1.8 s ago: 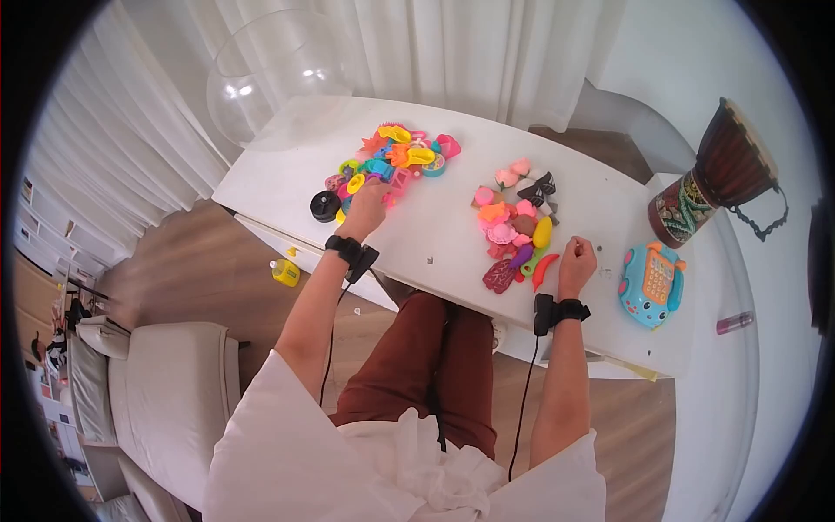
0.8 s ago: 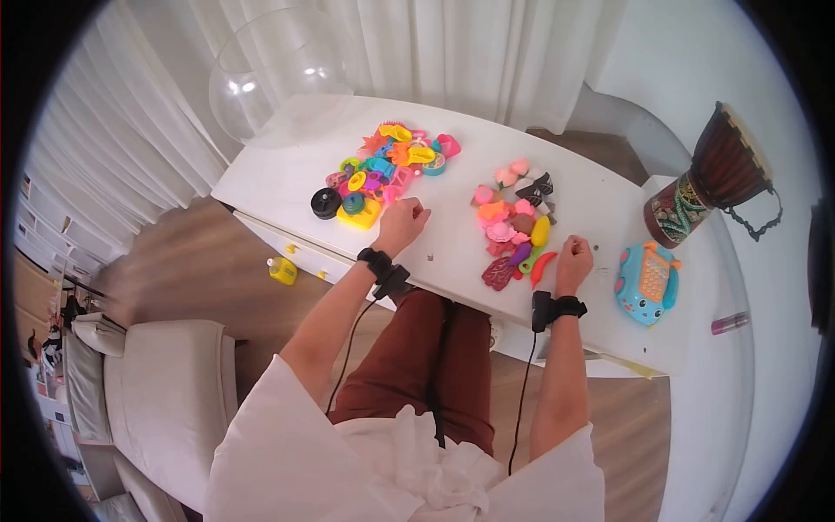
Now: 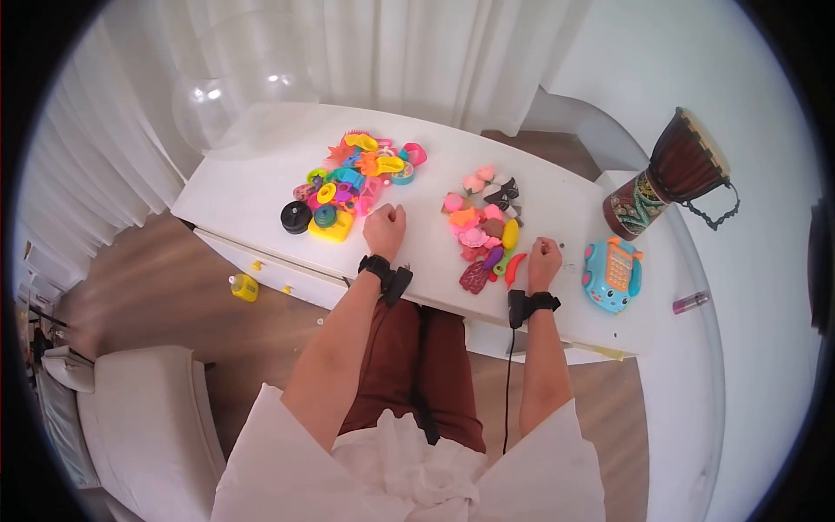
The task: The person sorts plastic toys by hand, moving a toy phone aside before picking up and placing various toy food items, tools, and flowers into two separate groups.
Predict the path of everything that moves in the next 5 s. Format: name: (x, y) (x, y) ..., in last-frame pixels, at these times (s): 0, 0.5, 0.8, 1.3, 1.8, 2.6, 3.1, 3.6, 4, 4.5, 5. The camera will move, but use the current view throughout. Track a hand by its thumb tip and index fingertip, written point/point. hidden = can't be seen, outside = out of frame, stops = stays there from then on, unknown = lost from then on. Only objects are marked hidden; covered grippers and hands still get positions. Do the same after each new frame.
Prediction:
pink round peach toy: (453, 202) (453, 202) (453, 202) (449, 203) (414, 192) (387, 194) stops
tan square biscuit toy: (467, 204) (467, 204) (467, 204) (467, 204) (467, 204) (467, 204) (467, 204) (453, 200) (452, 189) (430, 184) (428, 183)
right hand: (539, 241)/(539, 240) (535, 227)/(538, 223) (469, 198)/(474, 184) (446, 204)/(451, 199) (411, 197)/(413, 183) (395, 194)/(392, 183) (441, 202)/(443, 185) (441, 208)/(439, 188) (435, 195)/(441, 172) (417, 190)/(420, 165) (422, 192)/(426, 176)

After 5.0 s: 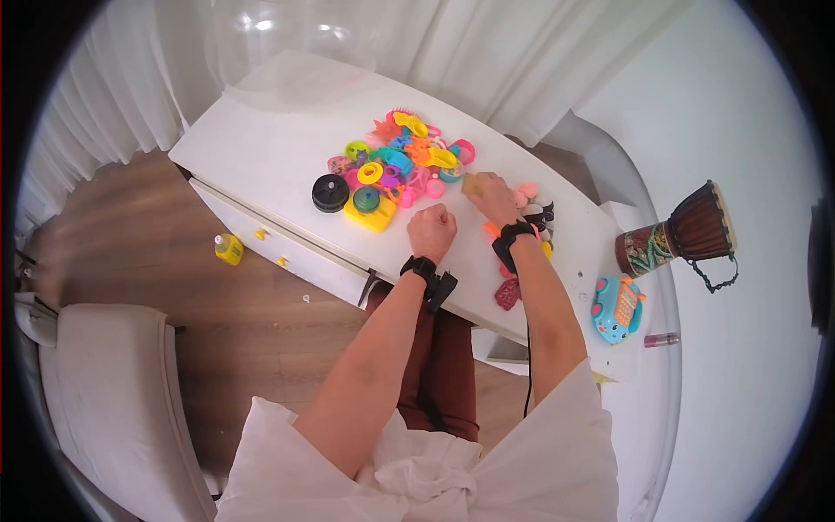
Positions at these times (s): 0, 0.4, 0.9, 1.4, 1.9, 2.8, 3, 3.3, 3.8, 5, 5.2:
orange plastic toy: (491, 230) (491, 230) (491, 230) (491, 230) (491, 230) (491, 230) (491, 230) (491, 230) (491, 230) (502, 230) (486, 208)
left hand: (446, 213)/(442, 222) (446, 214)/(442, 223) (447, 214)/(443, 223) (446, 214)/(443, 223) (446, 214)/(443, 223) (446, 213)/(441, 223) (445, 213)/(439, 223) (445, 213)/(437, 222) (445, 216)/(438, 224) (490, 236)/(493, 219) (480, 220)/(477, 203)
right hand: (470, 196)/(478, 180) (480, 191)/(480, 187) (489, 191)/(486, 188) (484, 186)/(483, 184) (495, 179)/(488, 180) (499, 187)/(494, 188) (533, 204)/(528, 203) (572, 263)/(569, 261) (567, 275)/(564, 274) stops

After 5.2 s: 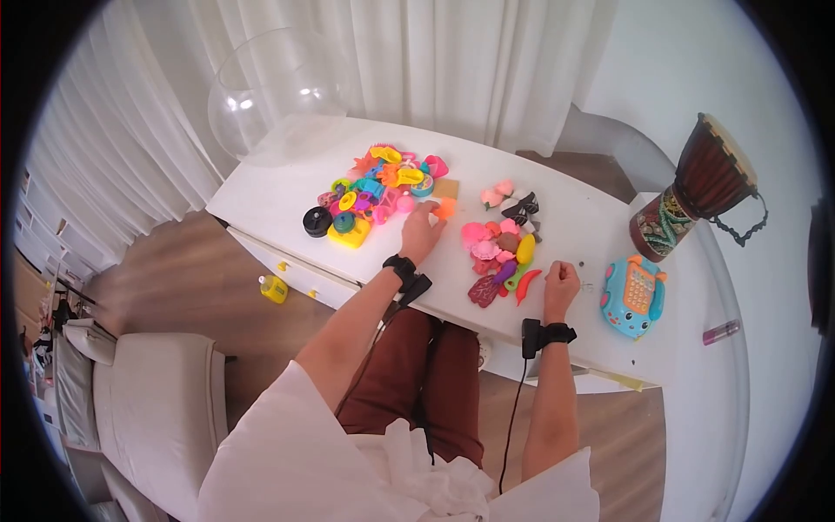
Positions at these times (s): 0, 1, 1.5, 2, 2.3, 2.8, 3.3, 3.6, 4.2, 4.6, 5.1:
orange plastic toy: (445, 209) (428, 206) (426, 207) (426, 207) (426, 207) (426, 207) hidden hidden hidden hidden hidden
bright pink round shell toy: (475, 234) (475, 234) (474, 233) (451, 218) (431, 216) (421, 206) stops
left hand: (443, 222)/(437, 207) (446, 231)/(440, 219) (473, 244)/(474, 221) (445, 222)/(446, 220) (426, 216)/(429, 218) (420, 207)/(420, 207) (415, 218)/(419, 216) (420, 231)/(428, 224) (406, 223)/(403, 230) (402, 226)/(389, 241) (402, 227)/(391, 241)
right hand: (556, 264)/(554, 267) (556, 263)/(555, 266) (557, 264)/(555, 267) (556, 263)/(554, 267) (557, 263)/(554, 267) (556, 263)/(555, 267) (557, 263)/(554, 266) (556, 263)/(553, 266) (556, 263)/(554, 266) (555, 264)/(553, 267) (522, 250)/(526, 239)

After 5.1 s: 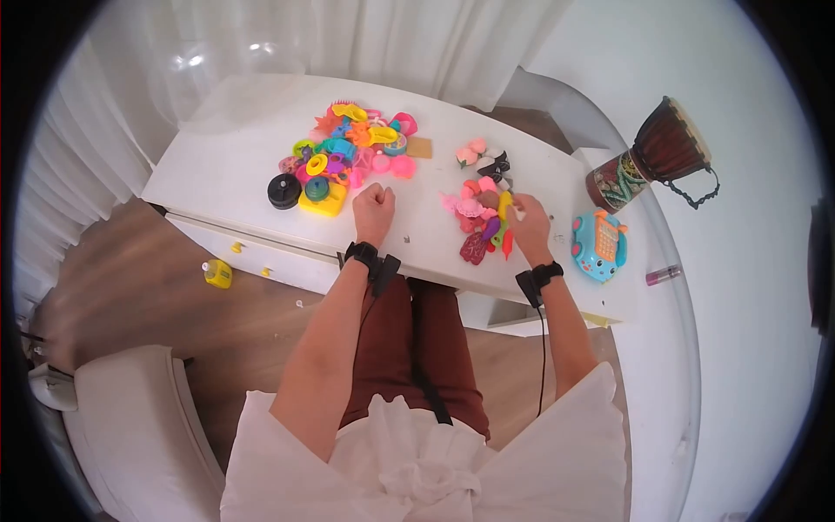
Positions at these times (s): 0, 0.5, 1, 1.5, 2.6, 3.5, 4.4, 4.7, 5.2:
light pink crab-shaped toy: (470, 207) (470, 207) (437, 192) (380, 183) stops
small pink plastic toy: (451, 202) (451, 202) hidden hidden (450, 203) (376, 163) (363, 175) stops
left hand: (388, 190)/(378, 205) (379, 193)/(375, 205) (376, 189)/(369, 207) (364, 183)/(372, 200) (377, 186)/(371, 204) (372, 184)/(369, 204) (374, 185)/(371, 202) (379, 190)/(371, 205) (385, 191)/(372, 206)
right hand: (511, 208)/(514, 198) (475, 213)/(461, 201) (438, 202)/(430, 183) (389, 193)/(376, 184) (451, 201)/(453, 187) (389, 179)/(380, 169) (463, 184)/(461, 173) (525, 219)/(525, 216) (529, 226)/(528, 224)

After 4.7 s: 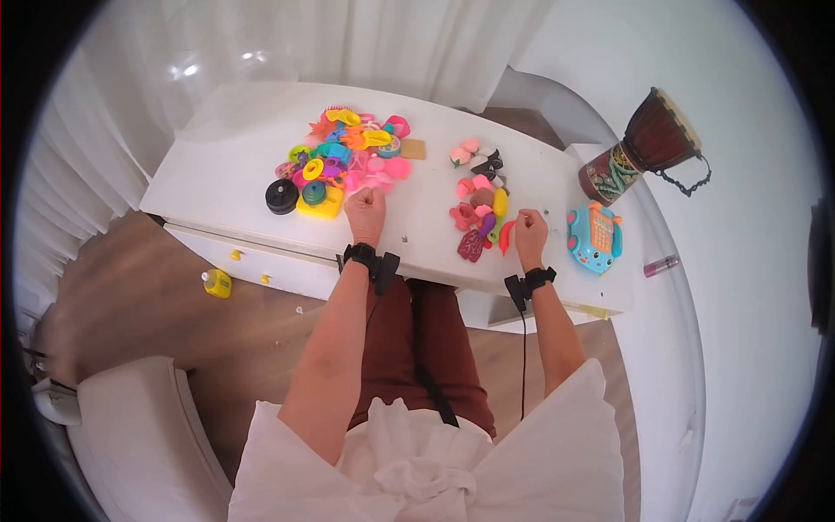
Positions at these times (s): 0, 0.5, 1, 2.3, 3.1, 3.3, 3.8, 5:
dusky red plastic toy: (463, 215) (463, 215) (465, 215) (373, 207) (362, 203) stops
left hand: (375, 191)/(368, 207) (381, 192)/(368, 208) (475, 227)/(471, 212) (385, 222)/(376, 211) (375, 212)/(365, 201) (374, 212)/(364, 200) (374, 213)/(364, 202) (425, 216)/(415, 221)

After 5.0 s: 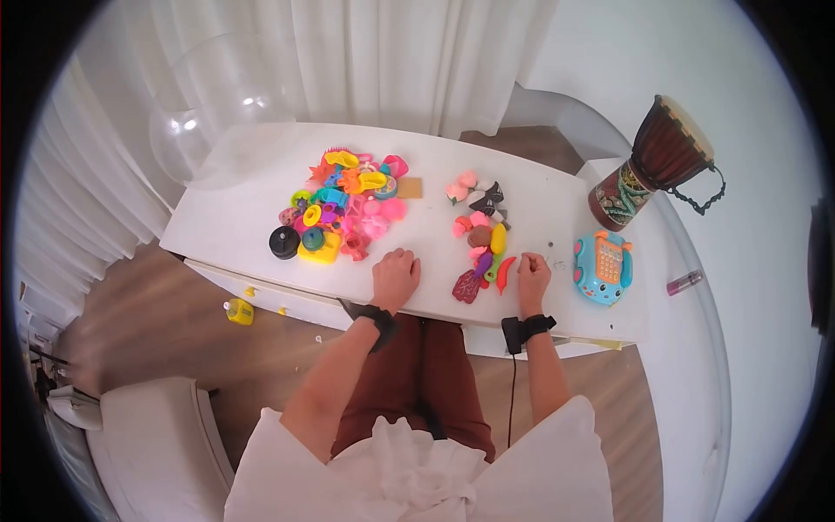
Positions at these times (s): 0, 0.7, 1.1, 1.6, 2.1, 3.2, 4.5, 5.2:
peach rosebud flower: (457, 192) (457, 192) (446, 178) (435, 165) stops
right hand: (524, 257)/(522, 256) (464, 196)/(460, 180) (453, 180)/(449, 178) (440, 164)/(441, 162) (466, 167)/(469, 154) (470, 182)/(478, 166) (460, 167)/(467, 162) (458, 170)/(465, 168)

